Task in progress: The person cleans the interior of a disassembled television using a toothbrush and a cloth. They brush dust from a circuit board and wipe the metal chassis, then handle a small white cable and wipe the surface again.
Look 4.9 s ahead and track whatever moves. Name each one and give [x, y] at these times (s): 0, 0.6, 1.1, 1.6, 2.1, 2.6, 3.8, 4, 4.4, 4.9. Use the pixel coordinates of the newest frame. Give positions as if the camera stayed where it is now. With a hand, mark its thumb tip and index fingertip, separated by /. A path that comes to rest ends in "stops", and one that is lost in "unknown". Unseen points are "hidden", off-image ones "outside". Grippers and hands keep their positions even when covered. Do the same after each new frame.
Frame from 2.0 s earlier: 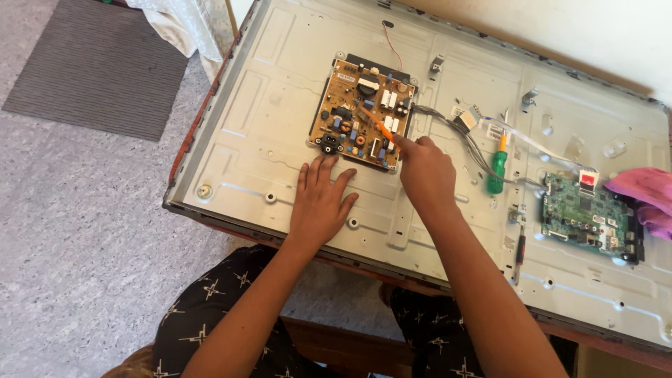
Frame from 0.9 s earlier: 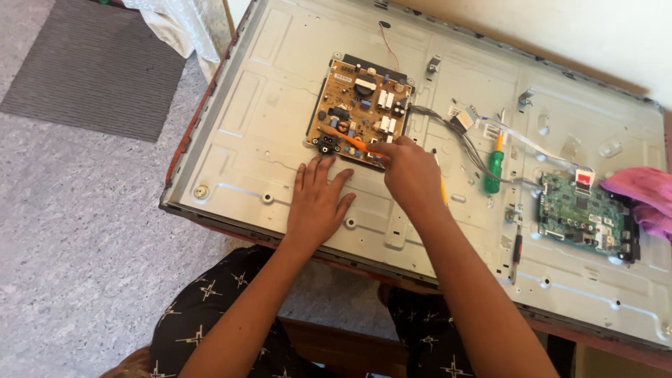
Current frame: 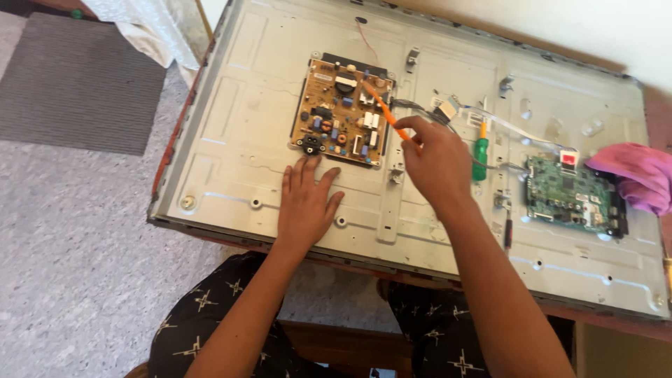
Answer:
orange toothbrush: [390, 117] [272, 137] [268, 143] [266, 155] [283, 129] [260, 159] stops
yellow-handled metal pry tool: [429, 184] [429, 184] [429, 184] [429, 184] [439, 166] [425, 172] [444, 141] [434, 147] [430, 147] [427, 146]
left hand: [342, 193]/[336, 169] [269, 158]/[264, 135] [270, 164]/[261, 138] [295, 199]/[278, 172] [317, 209]/[309, 173] [432, 214]/[434, 182] [407, 156]/[413, 134] [428, 142]/[430, 125] [440, 151]/[440, 136] [436, 150]/[436, 136]
right hand: [409, 145]/[401, 131] [307, 200]/[298, 161] [333, 199]/[323, 163] [443, 185]/[447, 159] [443, 185]/[446, 168] [422, 190]/[441, 160] [439, 147]/[438, 141] [432, 152]/[431, 145] [427, 154]/[428, 146] [422, 155]/[425, 150]

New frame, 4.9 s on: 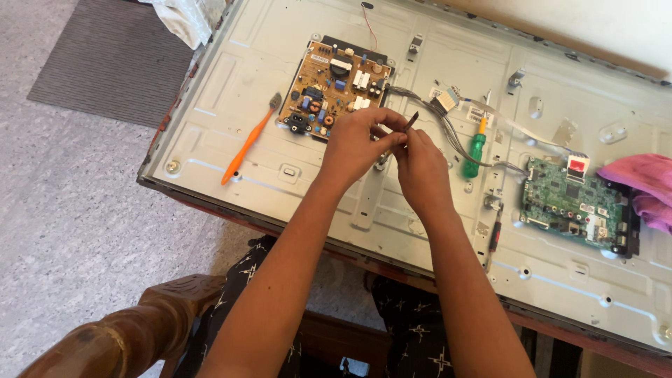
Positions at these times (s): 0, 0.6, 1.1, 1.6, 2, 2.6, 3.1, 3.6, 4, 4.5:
yellow-handled metal pry tool: [401, 135] [399, 134] [389, 136] [392, 141] [386, 144] [390, 143] [390, 141] [392, 134] [389, 135] [397, 133]
right hand: [394, 144]/[399, 139] [389, 146]/[396, 137] [383, 152]/[387, 139] [381, 154]/[390, 148] [384, 160]/[383, 154] [382, 154]/[387, 144] [387, 154]/[384, 148] [381, 144]/[391, 141] [385, 148]/[388, 141] [388, 144]/[394, 136]

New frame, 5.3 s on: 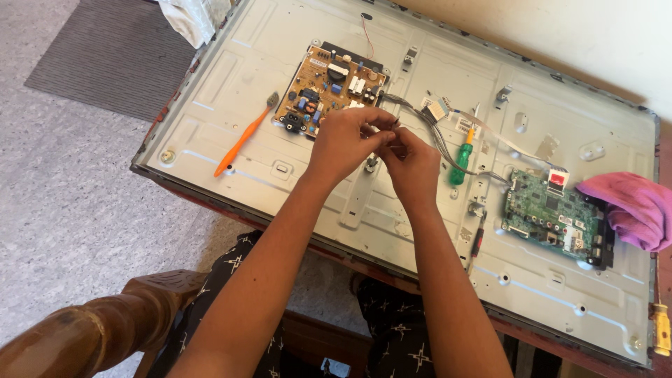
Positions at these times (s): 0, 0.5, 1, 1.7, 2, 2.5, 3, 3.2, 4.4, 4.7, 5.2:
yellow-handled metal pry tool: [388, 138] [388, 139] [389, 140] [391, 141] [380, 143] [381, 142] [391, 138] [408, 143] [385, 135] stops
left hand: [392, 137]/[393, 120] [390, 137]/[392, 121] [390, 137]/[392, 121] [391, 139]/[394, 125] [386, 138]/[382, 127] [385, 135]/[389, 122] [387, 130]/[392, 113] [366, 138]/[372, 123] [375, 136]/[386, 121] [390, 122]/[398, 108] [393, 128]/[397, 119]
right hand: [376, 146]/[384, 138] [376, 144]/[384, 139] [375, 145]/[384, 140] [379, 145]/[390, 145] [370, 157]/[377, 145] [371, 155]/[380, 140] [384, 148]/[388, 141] [398, 148]/[398, 140] [385, 151]/[383, 136] [384, 152]/[381, 141] [378, 147]/[384, 138]

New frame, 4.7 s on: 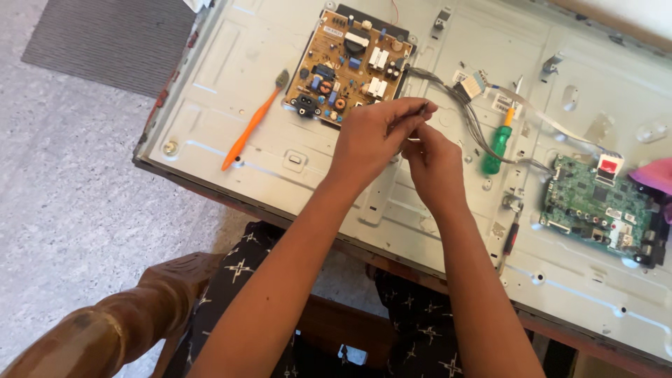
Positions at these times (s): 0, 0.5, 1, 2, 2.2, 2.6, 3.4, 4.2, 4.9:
yellow-handled metal pry tool: [410, 123] [416, 129] [414, 130] [411, 127] [417, 127] [408, 129] [422, 128] [421, 164] [431, 166]
black wire bundle with connector: [467, 110] [467, 110] [467, 110] [467, 110] [467, 110] [467, 110] [467, 110] [498, 118] [471, 116]
left hand: [421, 118]/[432, 100] [425, 126]/[429, 114] [429, 123]/[435, 109] [423, 127]/[428, 116] [430, 125]/[432, 111] [425, 129]/[418, 114] [422, 96]/[423, 94] [422, 171]/[431, 143] [427, 181]/[443, 171]
right hand: [409, 147]/[406, 133] [402, 141]/[410, 131] [406, 144]/[411, 132] [400, 141]/[404, 143] [403, 130]/[408, 131] [401, 136]/[411, 132] [432, 135]/[430, 112] [515, 139]/[523, 137] outside

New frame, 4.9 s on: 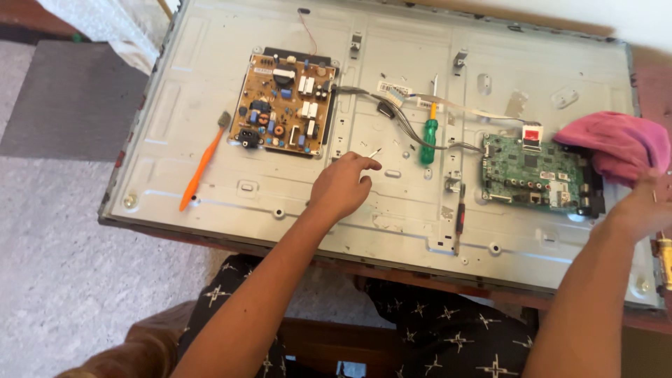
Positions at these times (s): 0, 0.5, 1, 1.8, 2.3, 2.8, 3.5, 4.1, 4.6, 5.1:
orange toothbrush: [206, 161] [206, 161] [206, 161] [206, 161] [206, 161] [206, 161] [206, 161] [206, 161] [196, 158] [158, 108]
yellow-handled metal pry tool: [357, 166] [383, 185] hidden hidden [203, 139] [188, 149] [173, 175] [173, 175] [189, 159] [158, 115]
pink cloth with white cord: [620, 143] [597, 141] [540, 114] [357, 175] [400, 171] [387, 177] [343, 197] [365, 179] [321, 213] [318, 219]
left hand: [363, 180]/[377, 169] [399, 192]/[406, 183] [383, 129]/[393, 113] [331, 124]/[342, 126] [206, 145]/[221, 128] [193, 149]/[203, 136] [233, 123]/[234, 112] [262, 135]/[249, 99] [203, 169]/[188, 155] [179, 114]/[169, 122]
right hand: [644, 169]/[658, 178] [622, 157]/[610, 152] [539, 132]/[584, 120] [350, 157]/[367, 137] [387, 149]/[413, 131] [372, 160]/[395, 139] [339, 214]/[348, 177] [359, 187]/[368, 163] [317, 220]/[306, 190] [318, 233]/[305, 206]

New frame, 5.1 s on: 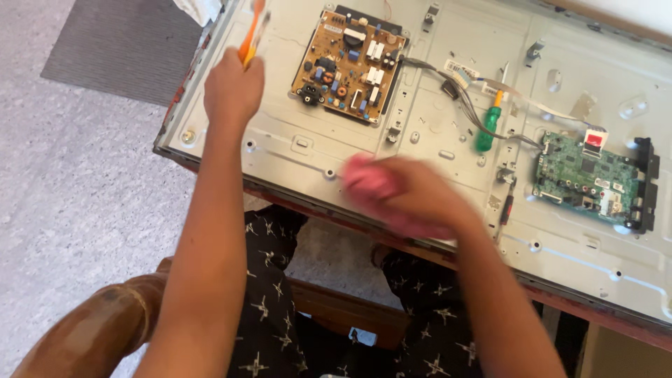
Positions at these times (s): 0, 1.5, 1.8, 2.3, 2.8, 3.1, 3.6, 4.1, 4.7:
orange toothbrush: [247, 47] [462, 118] [482, 116] [552, 127] [598, 120] [593, 104] [529, 101] [437, 110] [451, 115]
yellow-handled metal pry tool: [250, 54] [421, 120] [426, 118] [452, 128] [474, 120] [473, 114] [457, 113] [428, 117] [434, 116]
pink cloth with white cord: [376, 189] [427, 185] stops
green-handled screwdriver: [491, 117] [504, 116] [521, 126] outside outside outside outside outside outside
black and red pry tool: [506, 209] [506, 209] [506, 209] [506, 209] [506, 209] [506, 209] [506, 209] [494, 204] [584, 217]
left hand: [257, 59]/[243, 66] [422, 120]/[435, 128] [422, 113]/[435, 121] [435, 122]/[445, 129] [445, 117]/[452, 126] [445, 112]/[453, 121] [446, 118]/[453, 126] stops
right hand: [381, 201]/[369, 174] [460, 151]/[475, 134] [507, 150]/[504, 140] outside outside outside outside [480, 213]/[495, 199] [584, 215]/[594, 202]

